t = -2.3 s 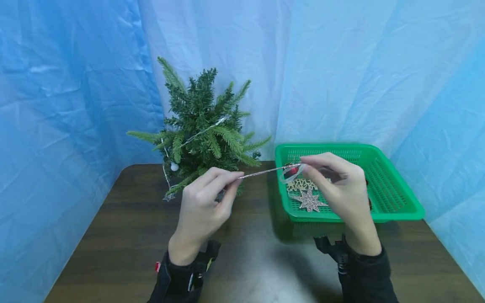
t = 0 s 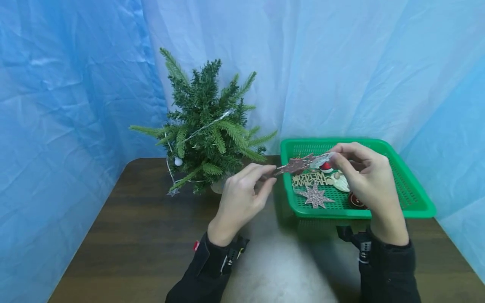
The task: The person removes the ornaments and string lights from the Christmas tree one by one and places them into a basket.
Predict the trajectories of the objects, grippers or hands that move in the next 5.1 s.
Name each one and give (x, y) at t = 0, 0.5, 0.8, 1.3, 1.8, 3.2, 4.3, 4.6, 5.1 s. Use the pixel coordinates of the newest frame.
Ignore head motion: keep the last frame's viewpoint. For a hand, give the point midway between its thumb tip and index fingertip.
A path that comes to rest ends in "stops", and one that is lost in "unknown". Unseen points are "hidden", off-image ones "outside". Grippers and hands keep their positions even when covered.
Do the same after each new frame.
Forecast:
glittery pink star ornament with ribbon: hidden (310, 160) (318, 178) (328, 183) (333, 187) stops
left hand: (272, 173) (286, 187) (299, 202) (306, 213) (304, 212) (303, 211) (303, 211) (303, 211) (301, 206)
right hand: (328, 156) (327, 142) (323, 152) (329, 164) (335, 170) (336, 174) (319, 162) (308, 157) (295, 153)

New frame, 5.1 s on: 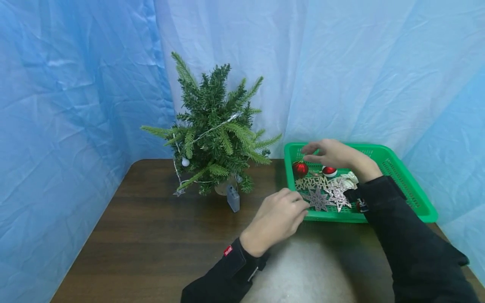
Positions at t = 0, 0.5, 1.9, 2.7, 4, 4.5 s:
left hand: (305, 208) (290, 195) (176, 154) (183, 153) stops
right hand: (299, 156) (284, 148) (237, 134) (234, 120) (231, 126) (230, 125)

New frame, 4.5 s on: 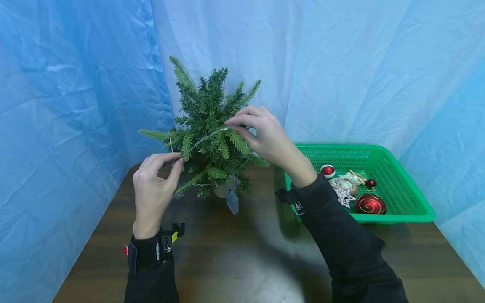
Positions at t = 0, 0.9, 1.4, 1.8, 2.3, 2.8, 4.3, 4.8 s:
string lights with white bulbs and snowflakes: (192, 147) (193, 148) (192, 149) (191, 154) (188, 163) (189, 174) (184, 161) (177, 164)
left hand: (180, 157) (180, 156) (177, 156) (174, 156) (172, 157) (175, 161) (169, 164) (160, 159)
right hand: (228, 128) (234, 135) (236, 135) (240, 149) (237, 176) (229, 186) (230, 176) (226, 179)

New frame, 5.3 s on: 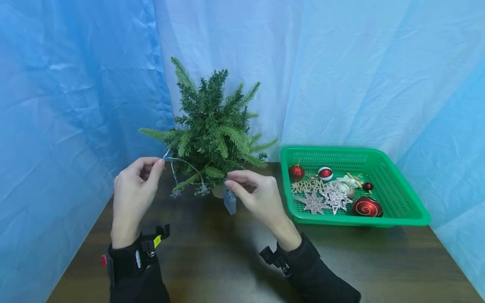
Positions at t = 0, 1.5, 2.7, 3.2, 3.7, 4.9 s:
string lights with white bulbs and snowflakes: (173, 159) (164, 162) (162, 143) (144, 147) (137, 117) hidden
left hand: (162, 162) (162, 145) (147, 140) (139, 126) (136, 102) unknown
right hand: (227, 179) (228, 171) (194, 179) (204, 174) (255, 126) unknown

